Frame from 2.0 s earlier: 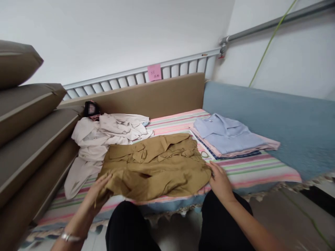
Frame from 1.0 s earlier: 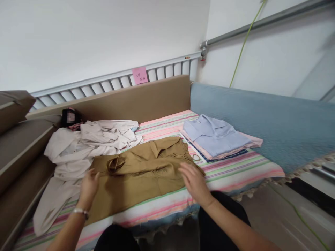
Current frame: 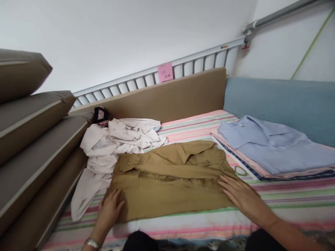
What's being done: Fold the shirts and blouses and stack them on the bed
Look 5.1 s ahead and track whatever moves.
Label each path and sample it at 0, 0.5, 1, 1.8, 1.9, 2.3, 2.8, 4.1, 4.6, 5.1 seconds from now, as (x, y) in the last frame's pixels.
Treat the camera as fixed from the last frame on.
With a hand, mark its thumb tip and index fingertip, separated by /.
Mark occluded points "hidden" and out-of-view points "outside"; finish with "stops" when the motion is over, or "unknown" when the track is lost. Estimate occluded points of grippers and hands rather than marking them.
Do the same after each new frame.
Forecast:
olive-brown blouse: (173, 181) (181, 173) (173, 178) (173, 186) (172, 187) (166, 190) (166, 190) (152, 179) (154, 172) (154, 167)
left hand: (123, 197)/(122, 187) (138, 147)/(141, 146) (122, 197)/(128, 185) (121, 205)/(127, 197) (119, 208)/(125, 201) (128, 204)/(127, 191) (139, 198)/(137, 186) (205, 205)/(202, 186) (207, 200)/(203, 186) (192, 184)/(191, 176)
right hand: (224, 192)/(218, 182) (227, 188)/(219, 180) (235, 184)/(228, 172) (241, 194)/(235, 195) (245, 199)/(237, 198) (206, 190)/(198, 179) (193, 196)/(188, 181) (152, 165)/(151, 161) (159, 103)/(159, 105) (165, 95)/(163, 95)

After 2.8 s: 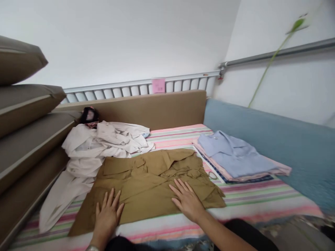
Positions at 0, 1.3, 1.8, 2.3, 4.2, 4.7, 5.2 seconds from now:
olive-brown blouse: (149, 187) (138, 181) (136, 173) (138, 168) hidden (140, 172) (150, 184)
left hand: (121, 203)/(120, 191) (182, 206)/(181, 189) (185, 202)/(182, 190) (173, 187)/(173, 180) (114, 166)/(108, 167) (125, 161)/(131, 162) unknown
right hand: (173, 198)/(170, 185) (138, 170)/(137, 166) (150, 112)/(150, 113) (156, 105)/(155, 105) unknown

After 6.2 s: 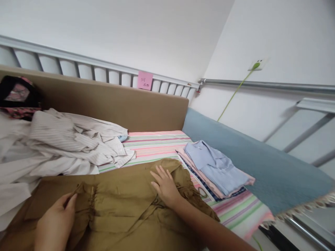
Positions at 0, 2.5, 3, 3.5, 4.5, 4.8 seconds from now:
olive-brown blouse: (120, 206) (167, 233) (158, 227) (153, 221) (155, 243) (154, 227)
left hand: (74, 195)/(71, 197) (113, 202)/(116, 186) (102, 243)/(101, 214) (115, 226)/(110, 204) outside/(89, 226) outside/(95, 227)

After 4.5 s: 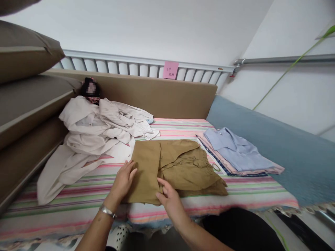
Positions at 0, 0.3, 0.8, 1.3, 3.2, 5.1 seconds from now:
olive-brown blouse: (173, 171) (173, 169) (173, 170) (171, 169) (174, 169) (159, 172)
left hand: (136, 168)/(135, 162) (139, 173)/(138, 165) (149, 174)/(146, 162) (153, 171)/(151, 161) (162, 168)/(157, 158) (149, 180)/(145, 176)
right hand: (156, 192)/(156, 177) (163, 195)/(160, 180) (162, 181)/(158, 170) (159, 142)/(161, 138) (205, 160)/(202, 160) (174, 172)/(171, 167)

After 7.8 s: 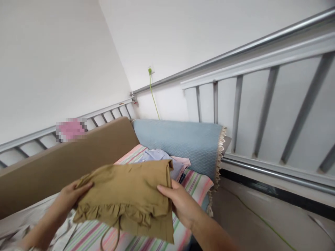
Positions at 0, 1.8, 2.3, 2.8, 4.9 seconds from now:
olive-brown blouse: (128, 195) (152, 173) (155, 168) stops
right hand: (157, 188)/(153, 177) (179, 171)/(176, 170) (156, 188)/(155, 179) (156, 198)/(158, 186) outside

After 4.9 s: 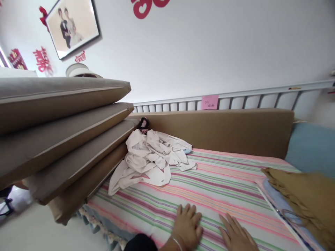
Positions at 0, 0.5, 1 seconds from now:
left hand: (204, 228)/(202, 212) (133, 175)/(137, 167) (146, 173)/(147, 175)

